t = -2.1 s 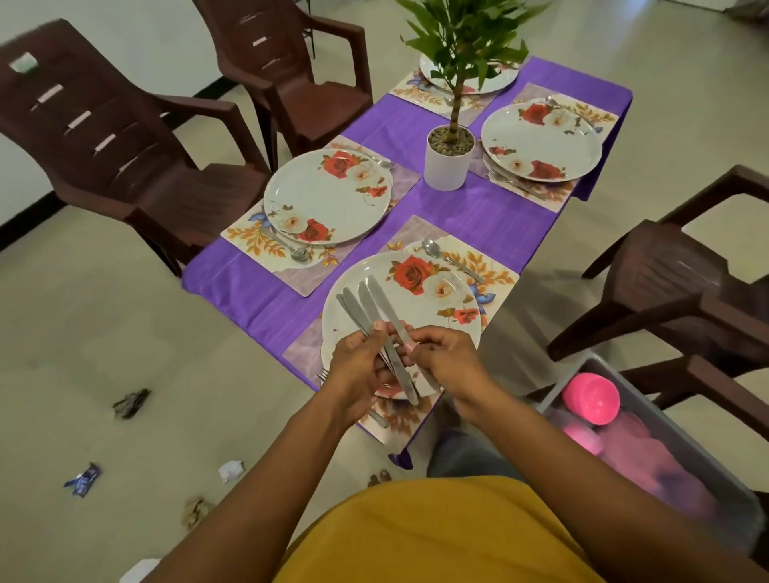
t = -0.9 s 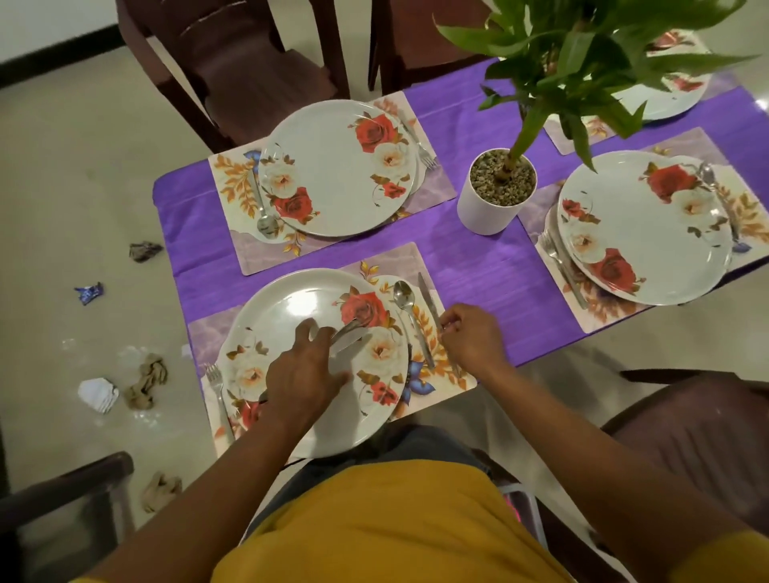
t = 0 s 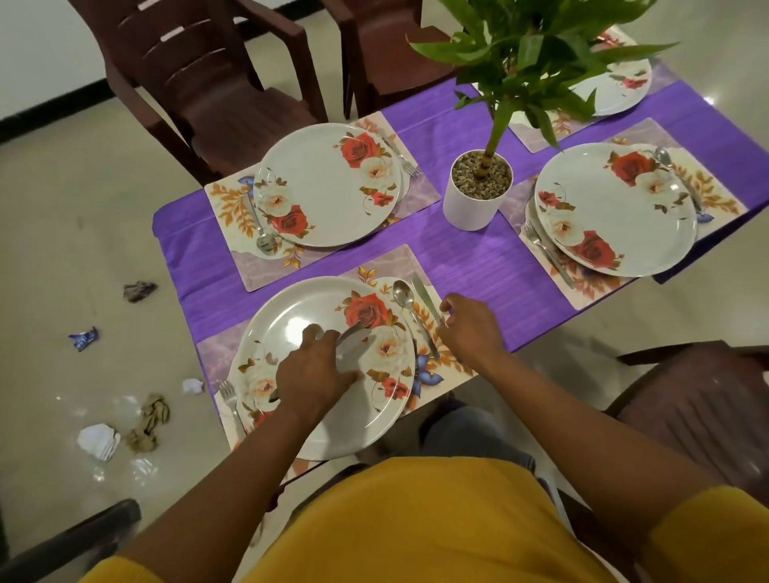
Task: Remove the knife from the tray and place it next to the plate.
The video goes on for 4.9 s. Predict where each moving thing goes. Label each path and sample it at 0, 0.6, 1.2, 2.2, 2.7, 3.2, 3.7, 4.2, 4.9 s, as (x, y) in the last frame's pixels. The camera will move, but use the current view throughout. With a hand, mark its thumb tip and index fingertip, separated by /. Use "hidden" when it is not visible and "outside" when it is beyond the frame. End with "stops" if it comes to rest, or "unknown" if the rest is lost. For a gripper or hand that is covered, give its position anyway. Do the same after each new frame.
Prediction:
steel table knife: hidden hidden (539, 258) (685, 183) (681, 166) (680, 178) (678, 173) (678, 173) (669, 175)
steel table knife: (338, 344) (453, 287) (521, 250) (621, 199) (632, 187) (631, 188) (631, 188) (632, 187) (624, 190)
left hand: (364, 369)/(336, 336) (459, 291)/(466, 306) (524, 246)/(536, 253) (650, 210)/(622, 178) (659, 200)/(621, 165) (659, 201)/(620, 165) (660, 201)/(622, 165) (661, 200)/(623, 165) (655, 206)/(615, 175)
right hand: (440, 323)/(443, 308) (494, 299)/(486, 304) (563, 224)/(560, 232) (699, 175)/(698, 166) (698, 163)/(700, 155) (696, 169)/(698, 162) (695, 167)/(694, 160) (699, 173)/(696, 163) (714, 163)/(714, 149)

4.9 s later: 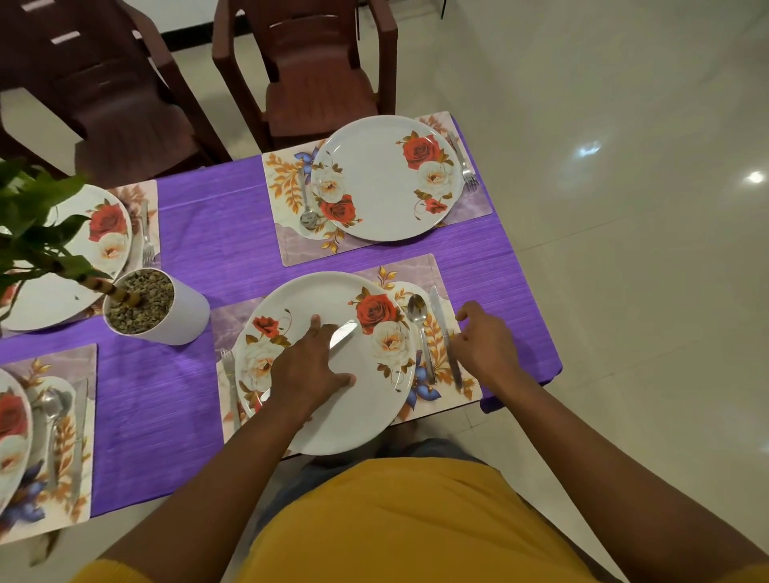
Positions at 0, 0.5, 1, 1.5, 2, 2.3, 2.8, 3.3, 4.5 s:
steel table knife: hidden hidden (437, 336) (646, 294) (765, 256) (745, 200) (675, 102) (563, 28) (355, 53)
steel table knife: (332, 343) (349, 338) (420, 334) (570, 300) (677, 256) (666, 210) (597, 131) (514, 65) (384, 114)
left hand: (359, 371)/(335, 321) (348, 328)/(360, 340) (432, 328)/(440, 336) (571, 297)/(583, 306) (682, 247)/(692, 256) (669, 204)/(682, 209) (599, 124)/(611, 126) (515, 62)/(521, 60) (384, 110)/(396, 110)
right hand: (453, 334)/(461, 316) (422, 349)/(420, 344) (451, 327)/(447, 333) (647, 290)/(641, 281) (764, 253)/(744, 248) (756, 211)/(729, 211) (678, 107)/(661, 110) (569, 30)/(555, 37) (355, 55)/(355, 59)

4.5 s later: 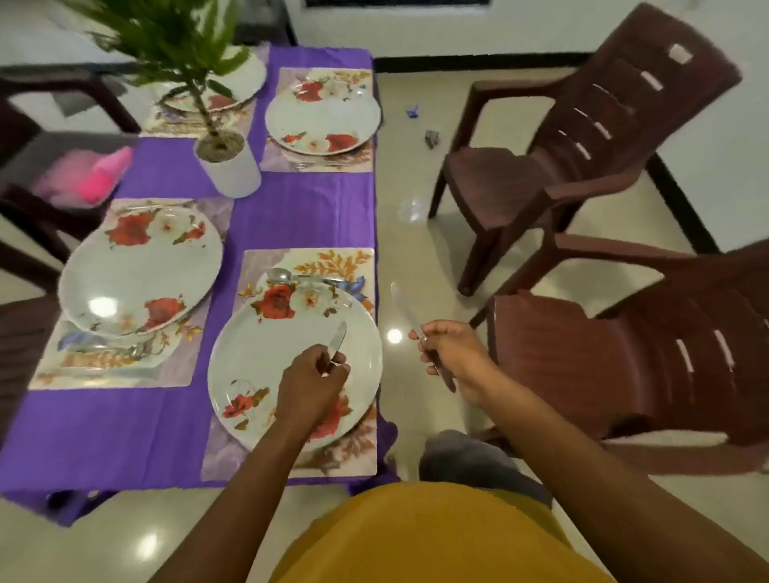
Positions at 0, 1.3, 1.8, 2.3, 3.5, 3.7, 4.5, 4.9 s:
steel table knife: (423, 338) (316, 259) stops
steel table knife: (330, 356) hidden (296, 330) (295, 332) (370, 188) (387, 139) (387, 66) (363, 52)
left hand: (343, 360)/(333, 372) (330, 327)/(284, 338) (331, 332)/(286, 340) (330, 335)/(286, 343) (371, 195)/(372, 188) (375, 149)/(378, 151) (365, 110)/(343, 113) (352, 103)/(322, 101)
right hand: (426, 340)/(413, 336) (321, 252)/(314, 256) (318, 255)/(315, 252) (318, 259)/(316, 254) (362, 187)/(365, 201) (378, 141)/(377, 152) (385, 76)/(381, 83) (363, 64)/(359, 65)

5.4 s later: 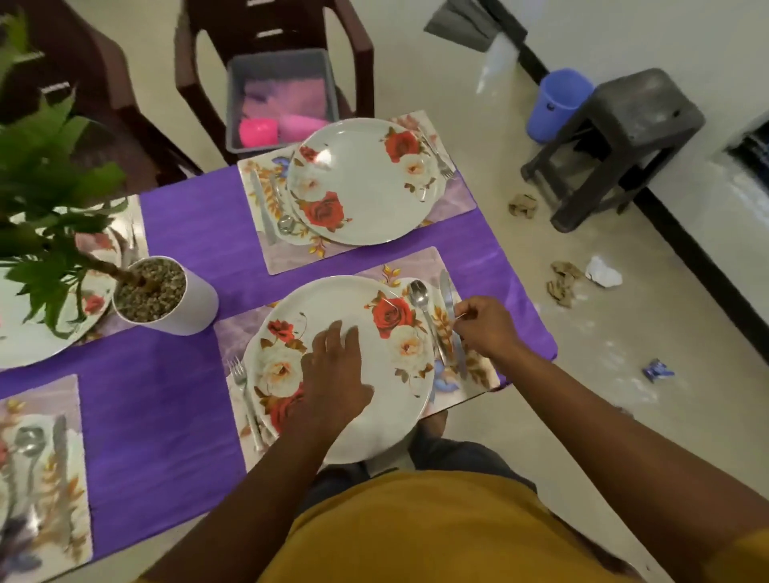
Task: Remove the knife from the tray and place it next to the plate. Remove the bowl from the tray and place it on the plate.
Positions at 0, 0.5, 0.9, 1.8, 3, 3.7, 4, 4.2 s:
steel table knife: (453, 322) (452, 317) (452, 321) (450, 323) (440, 312) stops
left hand: (377, 380)/(353, 323) (378, 383)/(352, 324) (384, 383)/(352, 324) (386, 387)/(352, 326) (602, 265)/(603, 257) (638, 185)/(634, 180) (591, 135)/(588, 132) (560, 111)/(557, 109)
right hand: (459, 328)/(454, 321) (453, 317)/(455, 312) (443, 317)/(453, 305) (446, 318)/(452, 306) (673, 226)/(666, 227) (675, 153)/(670, 156) (626, 96)/(623, 100) (589, 73)/(588, 74)

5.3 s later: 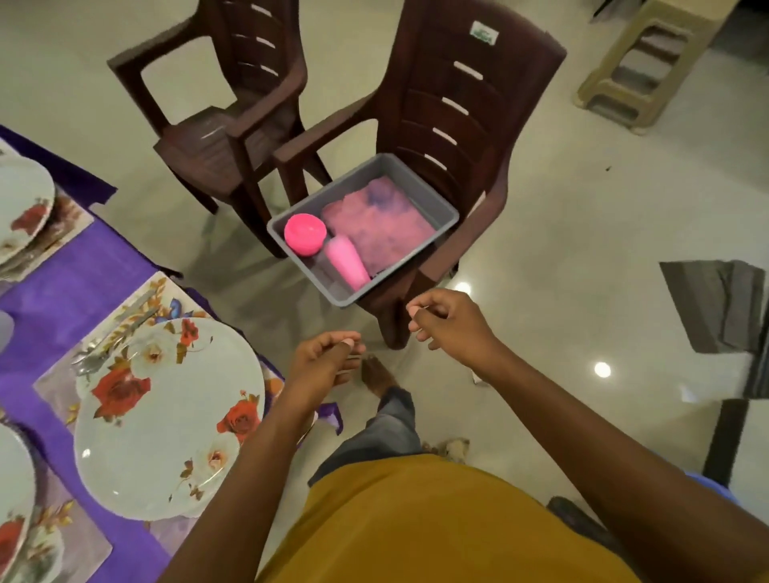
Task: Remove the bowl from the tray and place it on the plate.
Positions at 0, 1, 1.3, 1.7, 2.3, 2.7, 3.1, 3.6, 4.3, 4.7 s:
pink plastic bowl: (305, 233) (305, 233) (303, 231) (305, 236) (316, 187) (302, 197) (237, 287) (202, 401) (158, 454) (44, 435)
stack of pink bowls: (306, 239) (306, 239) (306, 237) (308, 243) (316, 197) (306, 218) (267, 311) (244, 414) (208, 455) (169, 454)
left hand: (346, 339)/(360, 338) (321, 238)/(316, 250) (314, 227)/(311, 239) (313, 234)/(307, 242) (292, 183)/(302, 195) (268, 173)/(272, 200) (193, 310)/(223, 299) (152, 444)/(197, 415) (104, 513)/(151, 477) (64, 517)/(121, 478)
right hand: (414, 308)/(410, 310) (331, 206)/(329, 205) (314, 221)/(311, 220) (316, 224)/(304, 225) (327, 175)/(312, 177) (309, 186)/(298, 197) (225, 246)/(210, 255) (216, 391)/(203, 385) (157, 438)/(172, 415) (45, 409)/(80, 387)

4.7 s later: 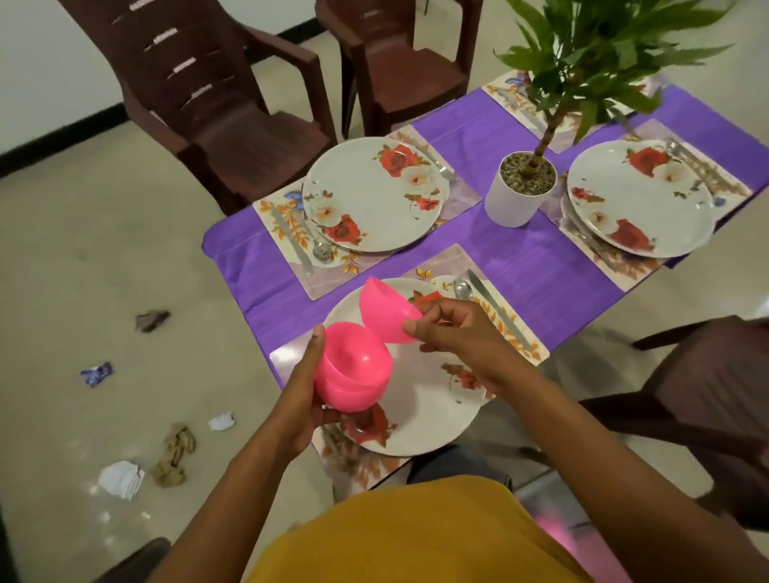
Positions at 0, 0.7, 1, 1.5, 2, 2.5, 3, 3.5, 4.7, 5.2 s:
pink plastic bowl: (390, 311) (428, 305) (426, 305) (424, 303) (431, 297) stops
pink plastic bowl: (354, 357) (357, 363) (352, 367) (356, 359) (430, 299) (535, 256) (584, 220) (652, 199) (682, 140) (665, 147)
stack of pink bowls: (352, 375) (361, 377) (355, 382) (357, 377) (436, 319) (556, 272) (592, 248) (647, 237) (701, 183) (701, 182)
left hand: (321, 328)/(345, 341) (318, 347)/(341, 351) (318, 345)/(335, 354) (321, 337)/(339, 345) (390, 288)/(420, 297) (555, 253)/(506, 261) (603, 243)/(546, 233) (656, 239)/(600, 223) (721, 188)/(641, 179) (714, 187)/(647, 179)
right hand: (406, 328)/(425, 335) (421, 334)/(443, 321) (419, 336)/(436, 323) (425, 334)/(437, 303) (456, 310)/(442, 295) (568, 263)/(563, 263) (608, 222)/(605, 233) (674, 198)/(663, 209) (685, 165)/(698, 147) (672, 170)/(669, 144)

